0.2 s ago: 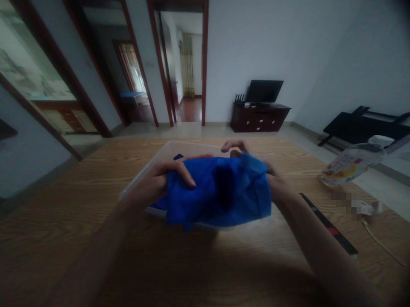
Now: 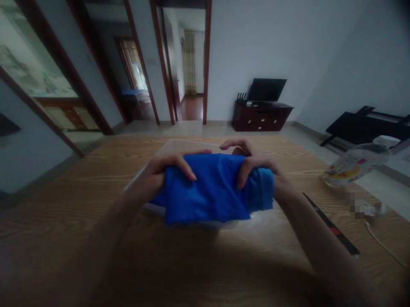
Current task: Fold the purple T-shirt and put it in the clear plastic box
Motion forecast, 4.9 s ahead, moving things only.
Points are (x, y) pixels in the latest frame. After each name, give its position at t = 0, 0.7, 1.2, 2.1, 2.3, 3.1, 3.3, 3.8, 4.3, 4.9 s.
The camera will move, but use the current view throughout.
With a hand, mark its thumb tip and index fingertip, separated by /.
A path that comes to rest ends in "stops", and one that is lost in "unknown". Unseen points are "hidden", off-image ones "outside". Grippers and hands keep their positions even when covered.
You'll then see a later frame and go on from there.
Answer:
blue folded garment: (217, 188) (209, 171) (200, 169) (204, 131) (199, 145) (195, 192) (197, 196) (191, 201) (181, 193) (171, 184)
clear plastic box: (163, 183) (163, 183) (163, 183) (163, 183) (163, 183) (163, 183) (163, 183) (193, 188) (181, 208) (183, 182)
left hand: (188, 176)/(186, 181) (184, 163)/(179, 156) (180, 158)/(178, 151) (192, 115)/(189, 117) (194, 121)/(190, 124) (186, 191)/(189, 178) (190, 206)/(193, 184) (168, 202)/(194, 187) unknown
right hand: (241, 173)/(243, 188) (235, 156)/(233, 145) (223, 158)/(216, 155) (214, 137)/(218, 121) (206, 153)/(207, 139) (219, 196)/(207, 182) (215, 209)/(204, 192) (171, 250)/(191, 244) (175, 256)/(158, 235) (198, 208)/(199, 202)

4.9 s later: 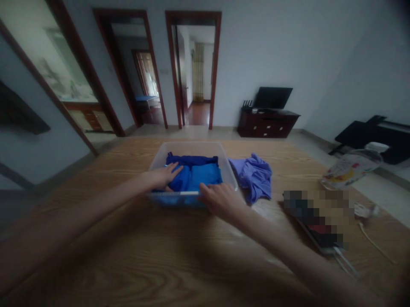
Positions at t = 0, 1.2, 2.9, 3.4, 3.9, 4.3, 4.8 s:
blue folded garment: (179, 178) (182, 149) stops
clear plastic box: (191, 175) (192, 151) stops
purple T-shirt: (254, 177) hidden hidden hidden (186, 245) (187, 238) (189, 233)
left hand: (171, 193)/(182, 167) (228, 174)/(229, 151) unknown

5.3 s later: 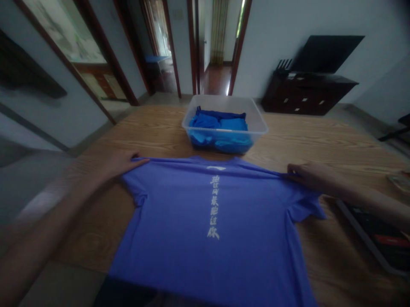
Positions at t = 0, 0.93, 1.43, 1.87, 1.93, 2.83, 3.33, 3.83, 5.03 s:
purple T-shirt: (213, 224) (215, 217) (216, 218) (217, 222) (217, 221) (218, 216) (215, 217) stops
left hand: (150, 162)/(140, 164) (195, 148)/(191, 149) (143, 178)/(138, 166) (141, 167)/(136, 168) (140, 164)/(138, 166) (131, 164)/(132, 162) (134, 186)/(133, 180) (167, 196)/(175, 183) (132, 200)/(134, 202)
right hand: (287, 174)/(292, 177) (246, 150)/(245, 151) (277, 201)/(268, 181) (201, 208)/(190, 186) (176, 207)/(167, 185) (140, 165)/(126, 155) (153, 163)/(150, 161) (173, 158)/(167, 163) (164, 157)/(167, 153)

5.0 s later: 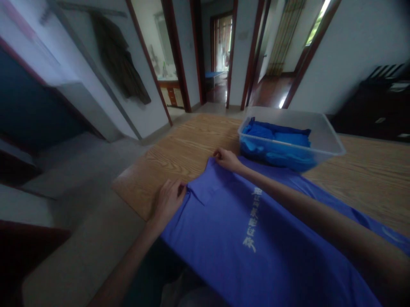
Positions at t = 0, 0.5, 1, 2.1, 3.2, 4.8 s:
purple T-shirt: (253, 235) (253, 237) (249, 240) (243, 238) (243, 235) (255, 251)
left hand: (184, 188)/(185, 190) (192, 186)/(191, 186) (206, 195)/(211, 184) (362, 234)/(353, 214) (367, 248)/(365, 221) (405, 250)/(404, 243)
right hand: (212, 160)/(214, 157) (204, 158)/(206, 155) (218, 169)/(213, 162) (396, 274)/(391, 257) outside unknown

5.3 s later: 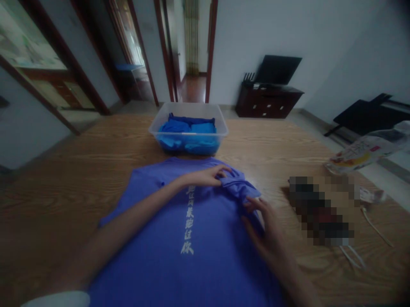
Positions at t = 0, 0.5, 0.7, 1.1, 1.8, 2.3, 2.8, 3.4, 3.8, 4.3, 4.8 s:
purple T-shirt: (187, 239) (189, 237) (188, 238) (188, 238) (190, 239) (192, 243) (192, 244) (194, 246) (195, 250) stops
left hand: (223, 187)/(234, 174) (255, 180)/(265, 179) (255, 174)/(274, 176) (239, 172)/(246, 173) (245, 175)/(239, 177) (258, 184)/(250, 183) (260, 182)/(253, 183) (267, 188)/(264, 176) (172, 183)/(181, 182) (167, 184)/(166, 184) (162, 177)/(162, 175)
right hand: (247, 216)/(246, 200) (261, 196)/(283, 181) (272, 195)/(287, 181) (259, 218)/(256, 208) (265, 215)/(259, 207) (263, 222)/(263, 218) (266, 225)/(270, 213) (271, 227)/(268, 215) (268, 234)/(255, 215) (243, 187)/(238, 178) (241, 180)/(237, 178)

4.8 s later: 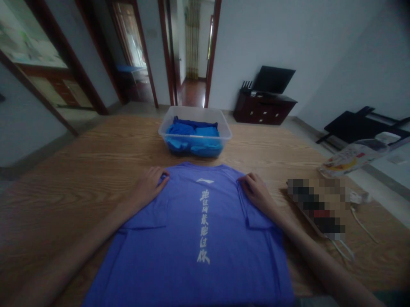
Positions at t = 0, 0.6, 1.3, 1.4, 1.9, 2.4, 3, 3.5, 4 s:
left hand: (168, 177)/(167, 175) (171, 195)/(169, 177) (168, 197)/(163, 180) (169, 198)/(163, 180) (260, 232)/(260, 221) (260, 217)/(260, 215) (254, 217)/(256, 209) (222, 214)/(221, 190) (154, 190)/(152, 176)
right hand: (243, 181)/(238, 180) (239, 205)/(240, 185) (234, 200)/(240, 180) (236, 197)/(239, 180) (250, 182)/(244, 176) (278, 233)/(276, 219) (272, 242)/(262, 220) (254, 228)/(249, 203) (249, 204)/(241, 188)

